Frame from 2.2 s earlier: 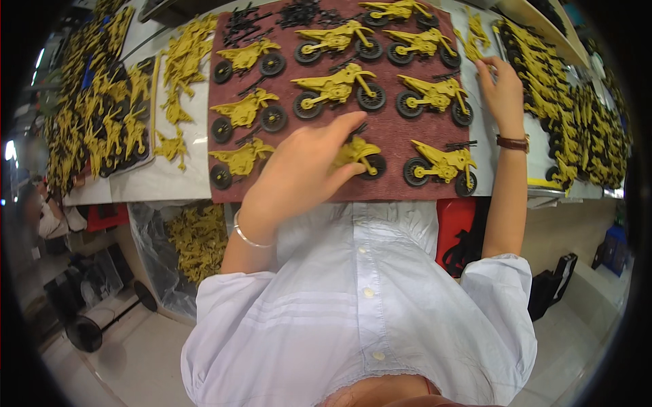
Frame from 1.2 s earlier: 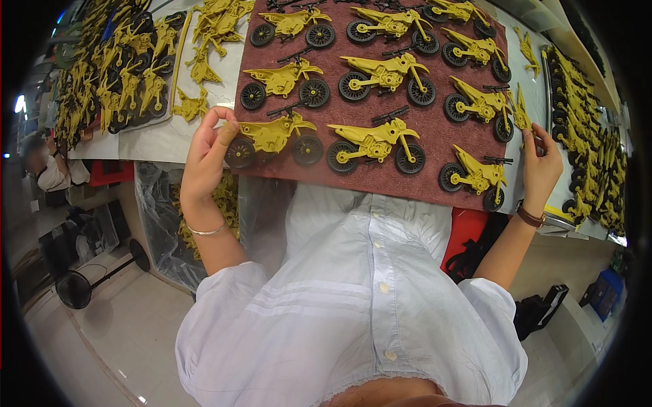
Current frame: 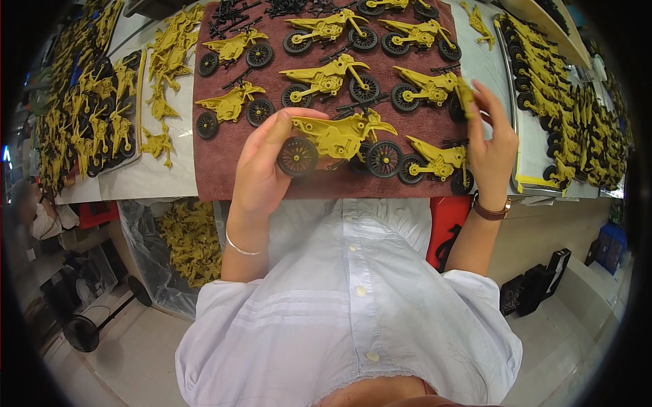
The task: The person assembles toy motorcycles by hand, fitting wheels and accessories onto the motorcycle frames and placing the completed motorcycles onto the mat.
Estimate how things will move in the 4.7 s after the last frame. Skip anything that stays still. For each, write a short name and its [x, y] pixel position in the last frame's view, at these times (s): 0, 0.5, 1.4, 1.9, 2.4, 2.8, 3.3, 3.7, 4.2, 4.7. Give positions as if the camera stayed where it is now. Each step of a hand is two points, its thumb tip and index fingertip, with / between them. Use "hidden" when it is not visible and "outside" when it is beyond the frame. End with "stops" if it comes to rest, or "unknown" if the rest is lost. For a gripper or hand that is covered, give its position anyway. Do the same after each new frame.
yellow toy motorcycle: [339, 137] [355, 145] [381, 160] [380, 162] [382, 164] [387, 166] [389, 169] [392, 172] [402, 143] [398, 144]
yellow plastic body half-shell: [466, 100] [482, 134] [395, 146] [382, 155] [383, 157] [386, 163] [390, 166] [392, 169] [402, 142] [398, 143]
right hand: [464, 109]/[473, 89] [496, 150]/[508, 148] [425, 171]/[429, 149] [416, 177]/[413, 156] [416, 179]/[412, 158] [413, 182]/[413, 163] [415, 191]/[457, 164] [402, 183]/[408, 150] [406, 169]/[405, 135] [391, 169]/[393, 143]

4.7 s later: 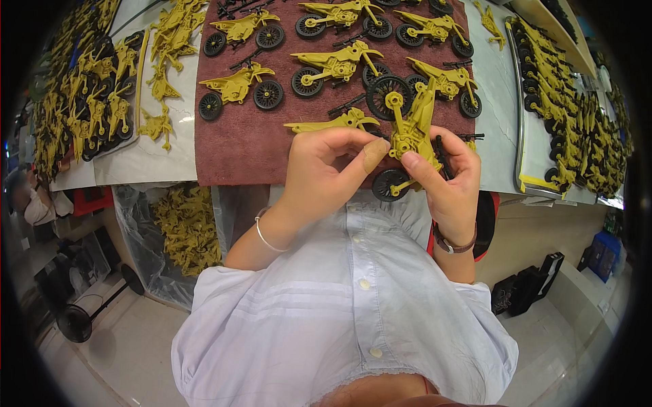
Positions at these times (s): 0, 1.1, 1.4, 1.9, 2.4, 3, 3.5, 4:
yellow toy motorcycle: [412, 135] [419, 145] [418, 147] [423, 146] [391, 164] [407, 189] [384, 152] [389, 159]
yellow plastic body half-shell: [414, 133] [421, 144] [421, 147] [426, 147] [396, 168] [412, 193] [384, 153] [389, 164]
left hand: [382, 149]/[382, 148] [385, 164]/[381, 148] [389, 174]/[387, 151] [393, 176]/[393, 137] [407, 183]/[411, 147] [406, 197]/[415, 170] [369, 154]/[359, 113] [378, 179]/[385, 142]
right hand: [406, 160]/[408, 133] [405, 168]/[416, 139] [404, 172]/[412, 144] [405, 169]/[414, 149] [391, 183]/[396, 156] [415, 203]/[433, 167] [399, 178]/[416, 126] [397, 172]/[407, 150]

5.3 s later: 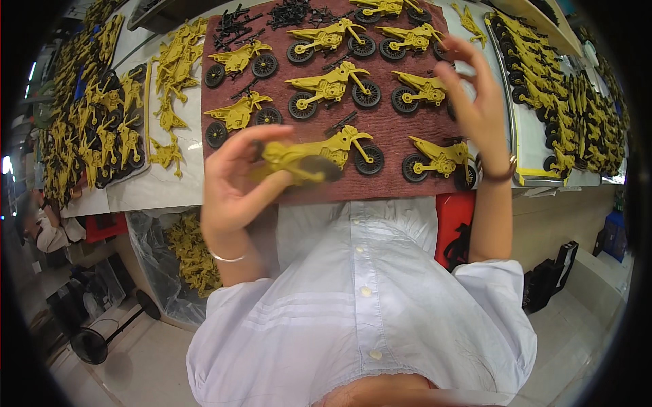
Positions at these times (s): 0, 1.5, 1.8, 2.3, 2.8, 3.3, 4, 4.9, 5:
yellow toy motorcycle: [290, 163] [238, 169] stops
yellow plastic body half-shell: [288, 166] hidden [238, 168] stops
yellow toy motorcycle: [238, 113] [303, 107] [363, 138] [337, 140] [222, 125] [204, 130] [217, 119] [300, 121] [314, 123]
yellow plastic body half-shell: [470, 23] [448, 82] [374, 121] [486, 83] hidden hidden hidden [484, 97] [484, 97]
small black plastic kickstand: hidden hidden hidden hidden hidden hidden [283, 22] [313, 137] [325, 142]
left hand: [292, 179]/[289, 137] [249, 107]/[276, 95] [313, 119]/[348, 117] [287, 128]/[321, 123] [179, 146]/[204, 125] [168, 155]/[186, 134] [176, 144]/[198, 122] [250, 121]/[284, 108] [265, 120]/[299, 108]
right hand: [438, 77]/[449, 46] [466, 111]/[475, 85] [413, 136]/[407, 112] [502, 105]/[506, 96] [435, 46]/[437, 34] [305, 8]/[302, 2] [292, 20]/[287, 13] [336, 134]/[326, 120] [349, 143]/[339, 130]

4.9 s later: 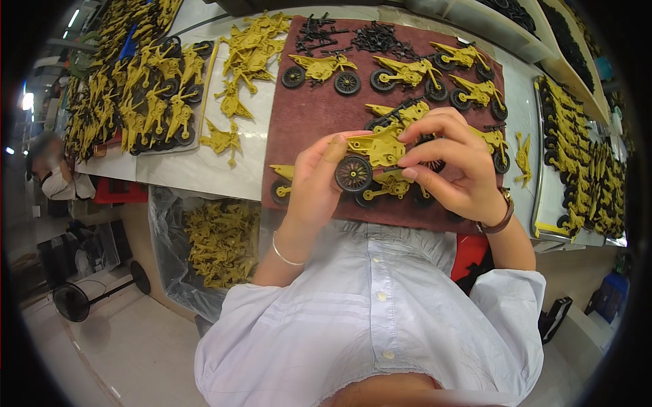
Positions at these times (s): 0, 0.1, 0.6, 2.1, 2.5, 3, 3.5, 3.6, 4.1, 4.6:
yellow toy motorcycle: [382, 149] [395, 154] [418, 162] [427, 174] [423, 147] [431, 166] [435, 178] [434, 179] [436, 183] [439, 186]
yellow plastic body half-shell: [523, 159] [523, 159] [523, 159] [523, 159] [523, 159] [530, 147] [442, 173] [441, 174] [439, 180] [442, 183]
small black plastic kickstand: [397, 168] [404, 174] [420, 182] hidden hidden hidden hidden hidden hidden hidden
left hand: [339, 136]/[368, 133] [354, 139]/[382, 136] [379, 145]/[405, 146] [396, 154]/[419, 159] [383, 136]/[407, 135] [386, 140]/[415, 146] [389, 145]/[418, 152] [388, 146]/[419, 150] [414, 166]/[427, 161] [420, 176]/[431, 167]
right hand: [416, 170]/[414, 157] [422, 179]/[420, 167] [434, 189]/[434, 180] [449, 207]/[448, 193] [530, 167]/[536, 160] [529, 170]/[536, 164] [466, 188]/[470, 169] [465, 188]/[468, 169] [461, 191]/[463, 175] [464, 186]/[471, 159]

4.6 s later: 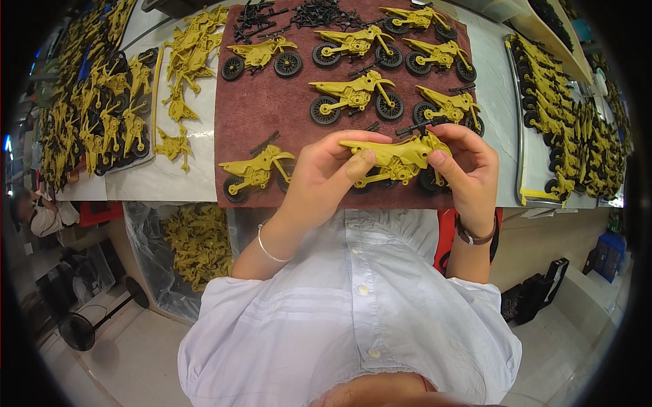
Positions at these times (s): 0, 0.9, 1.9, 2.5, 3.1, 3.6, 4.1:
yellow toy motorcycle: [397, 163] [414, 133] [431, 168] [399, 177] [385, 175] [405, 169] [394, 166]
yellow plastic body half-shell: [398, 160] [415, 131] [432, 173] [405, 184] [394, 181] [409, 174] [401, 173]
left hand: [372, 155]/[386, 142] [370, 160]/[375, 127] [386, 184]/[385, 166] [408, 197]/[417, 162] [398, 189]/[404, 156] [371, 187]/[372, 152] [384, 187]/[398, 151]
right hand: [428, 159]/[434, 128] [427, 162]/[433, 127] [398, 186]/[402, 167] [381, 197]/[382, 173] [394, 206]/[407, 158] [431, 176]/[442, 148] [412, 193]/[437, 134]

